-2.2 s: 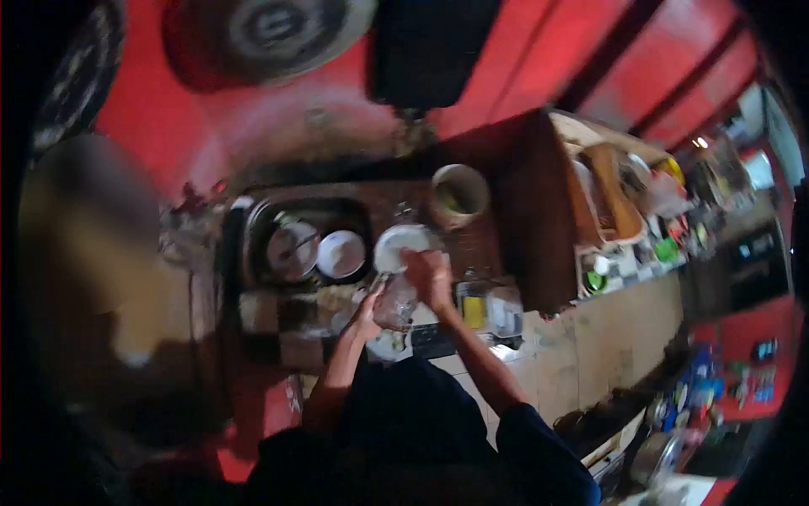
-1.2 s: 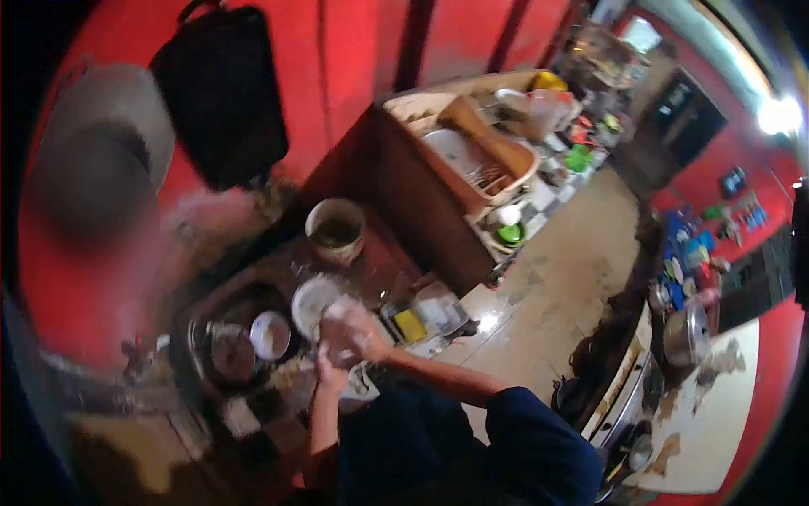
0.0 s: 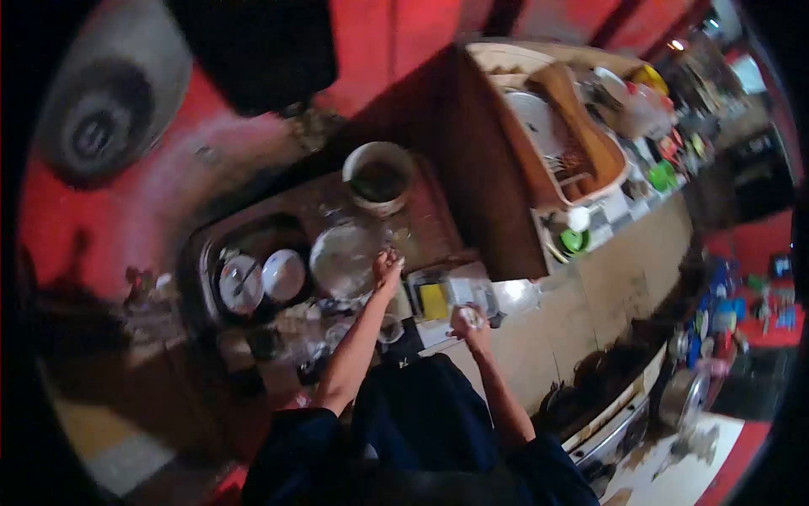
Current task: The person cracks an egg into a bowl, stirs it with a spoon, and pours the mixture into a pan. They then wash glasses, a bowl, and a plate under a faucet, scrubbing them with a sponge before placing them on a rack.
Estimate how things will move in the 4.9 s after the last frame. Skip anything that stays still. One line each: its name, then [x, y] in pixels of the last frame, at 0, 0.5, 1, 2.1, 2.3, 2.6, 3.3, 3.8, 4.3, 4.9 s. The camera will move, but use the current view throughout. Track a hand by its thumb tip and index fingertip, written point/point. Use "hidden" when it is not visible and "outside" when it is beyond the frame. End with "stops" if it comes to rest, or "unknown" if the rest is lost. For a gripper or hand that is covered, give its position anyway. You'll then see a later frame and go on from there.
clear glass mug: [396, 243] [310, 271] [284, 339] [323, 341] [329, 347] [310, 350] [248, 367] [257, 358] hidden hidden
clear glass mug: [331, 213] [331, 213] [331, 213] [331, 213] [331, 213] [331, 213] [331, 213] [331, 213] [328, 216] [279, 240]
soapy dish sponge: [465, 318] [383, 283] [300, 327] [322, 321] [339, 312] [319, 319] [303, 309] [294, 304] [479, 304] [472, 291]
left hand: [400, 254]/[395, 252] [315, 284]/[314, 278] [276, 308]/[276, 309] [315, 316]/[330, 302] [314, 323]/[340, 312] [300, 332]/[327, 320] [269, 377]/[244, 365] [261, 298]/[257, 293] [330, 205]/[332, 203] [278, 248]/[283, 244]
right hand: [459, 311]/[466, 304] [376, 286]/[383, 270] [302, 332]/[304, 320] [317, 335]/[317, 318] [331, 325]/[326, 311] [313, 328]/[309, 311] [262, 350]/[261, 346] [290, 306]/[298, 292] [471, 305]/[484, 295] [468, 296]/[478, 282]

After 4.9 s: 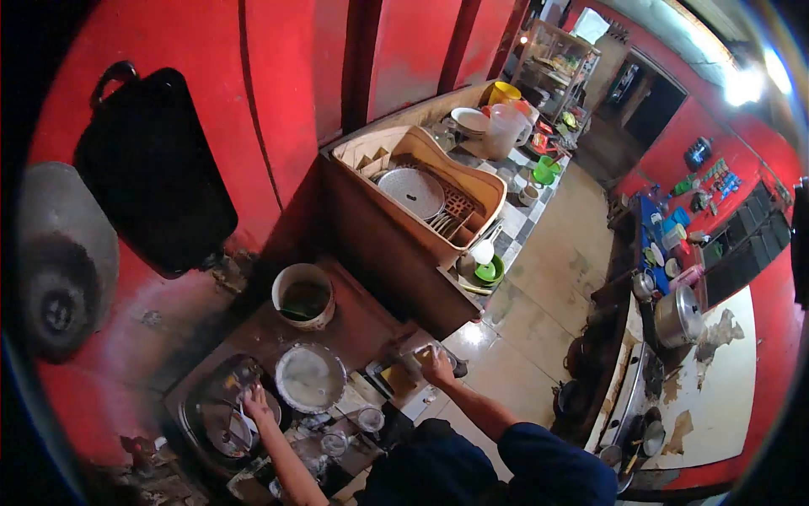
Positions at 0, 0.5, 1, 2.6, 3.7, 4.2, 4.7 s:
clear glass mug: [243, 379] [280, 419] [287, 452] [315, 446] [257, 503] [269, 504] [268, 503]
soapy dish sponge: [423, 355] [316, 392] [299, 457] [295, 413] hidden [266, 437] [397, 386]
left hand: [245, 387]/[248, 382] [274, 421]/[273, 413] [291, 423]/[280, 414] [288, 440]/[301, 423] [261, 505]/outside [263, 494]/[249, 499] [290, 334]/[280, 334]
right hand: [422, 362]/[424, 346] [321, 398]/[319, 382] [315, 470]/[315, 459] [298, 429]/[287, 417] [249, 491]/[246, 486] [257, 436]/[260, 429] [401, 372]/[398, 376]

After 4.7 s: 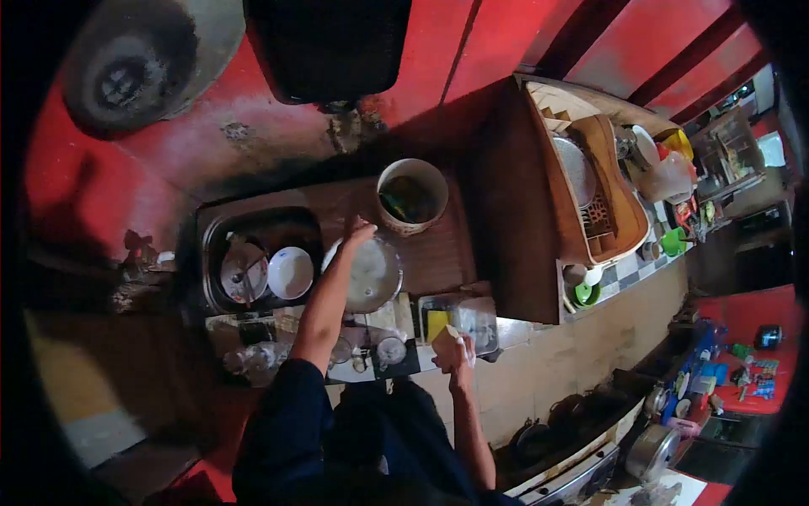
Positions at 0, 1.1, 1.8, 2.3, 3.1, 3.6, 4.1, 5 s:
glass mug with yellow print: [360, 225] [288, 340] [319, 344] [317, 358] [325, 330] [336, 347] [344, 313] [334, 342]
soapy dish sponge: [446, 343] [298, 338] [327, 304] [323, 323] [341, 366] [356, 324] [375, 334] [350, 305]
left hand: [372, 221]/[362, 216] [290, 316]/[288, 313] [302, 320]/[326, 313] [291, 345]/[313, 324] [308, 337]/[325, 325] [313, 350]/[324, 340] [316, 330]/[305, 323] [322, 333]/[324, 321]
right hand: [462, 334]/[453, 334] [297, 350]/[305, 336] [316, 334]/[318, 313] [312, 340]/[307, 330] [329, 376]/[317, 360] [347, 340]/[354, 311] [371, 319]/[360, 316] [348, 332]/[344, 313]

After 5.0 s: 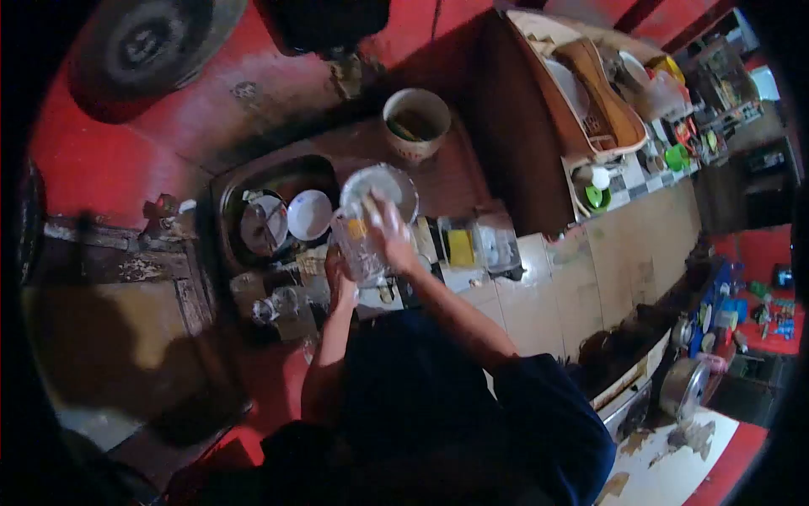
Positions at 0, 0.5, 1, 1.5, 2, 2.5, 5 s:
glass mug with yellow print: [359, 247] [399, 223] [285, 265] [254, 233] [243, 225] [225, 220] [211, 211]
soapy dish sponge: [372, 207] [436, 250] [375, 178] [357, 188] [341, 197] stops
left hand: [346, 243]/[347, 232] [374, 233]/[367, 219] [268, 276]/[282, 253] [237, 238]/[245, 230] [229, 228]/[239, 227] [245, 274]/[252, 269] [233, 223]/[225, 215]
right hand: [372, 228]/[366, 211] [441, 259]/[442, 247] [375, 179]/[370, 166] [156, 210]/[158, 202] [224, 212]/[228, 196] [224, 217]/[221, 193] [202, 223]/[202, 189]

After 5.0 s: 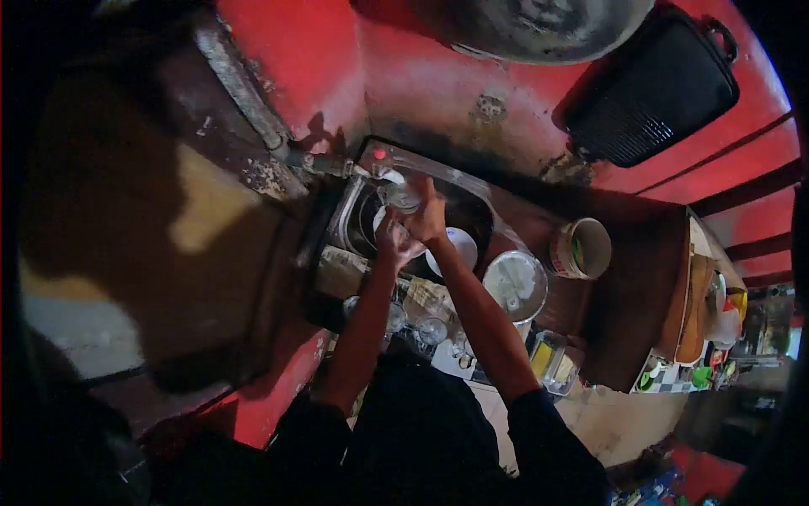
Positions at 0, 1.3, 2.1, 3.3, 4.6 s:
clear glass mug: hidden [538, 330] [407, 209] [413, 213] [427, 204]
glass mug with yellow print: [403, 197] [409, 166] [352, 244] [362, 226] [403, 199]
left hand: [412, 225]/[405, 207] [431, 165]/[418, 152] [340, 240]/[339, 241] [351, 221]/[369, 233] [416, 187]/[413, 190]
right hand: [395, 207]/[419, 175] [558, 322]/[555, 302] [410, 213]/[428, 184] [428, 191]/[413, 184] [491, 357]/[473, 330]

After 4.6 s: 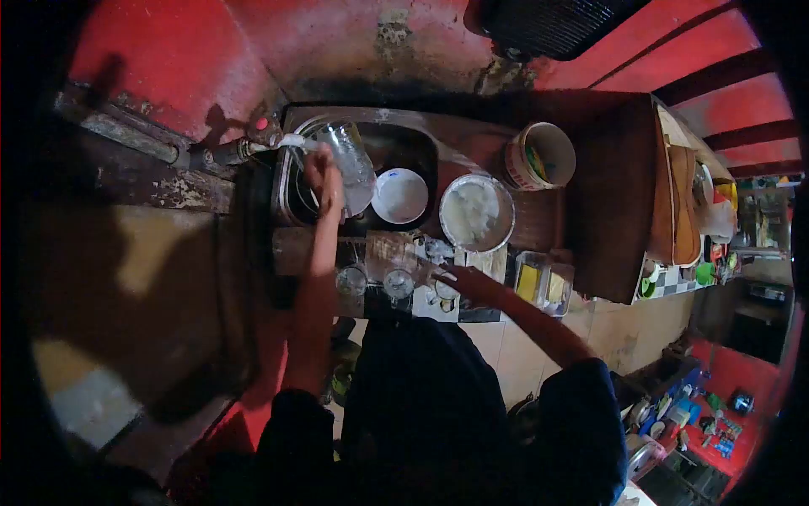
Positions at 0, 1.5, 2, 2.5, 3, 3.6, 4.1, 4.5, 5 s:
clear glass mug: [346, 154] [285, 221] [284, 205] [285, 210] [300, 206] [352, 151] [327, 201] [295, 224] [279, 227]
glass mug with yellow print: [316, 158] [266, 231] [263, 214] [262, 215] [276, 213] [319, 153] [283, 180] [265, 224] [251, 243]
clear glass mug: [441, 272] [341, 146] [330, 154] [331, 168] [320, 166] [347, 185] [306, 202] [284, 230] [272, 248]
clear glass mug: [398, 283] [398, 283] [398, 283] [398, 283] [398, 283] [398, 283] [403, 276] [353, 200] [327, 168]
left hand: [324, 142]/[326, 146] [267, 211]/[265, 198] [260, 208]/[266, 201] [263, 209]/[266, 204] [277, 182]/[287, 187] [334, 125]/[335, 137] [340, 176]/[330, 168] [266, 215]/[268, 226] [251, 238]/[258, 240]
right hand: [467, 297]/[438, 272] [331, 168]/[343, 135] [337, 158]/[346, 122] [330, 149]/[318, 142] [310, 138]/[311, 139] [397, 237]/[394, 202] [407, 289]/[398, 260] [355, 203]/[357, 189] [323, 166]/[339, 134]

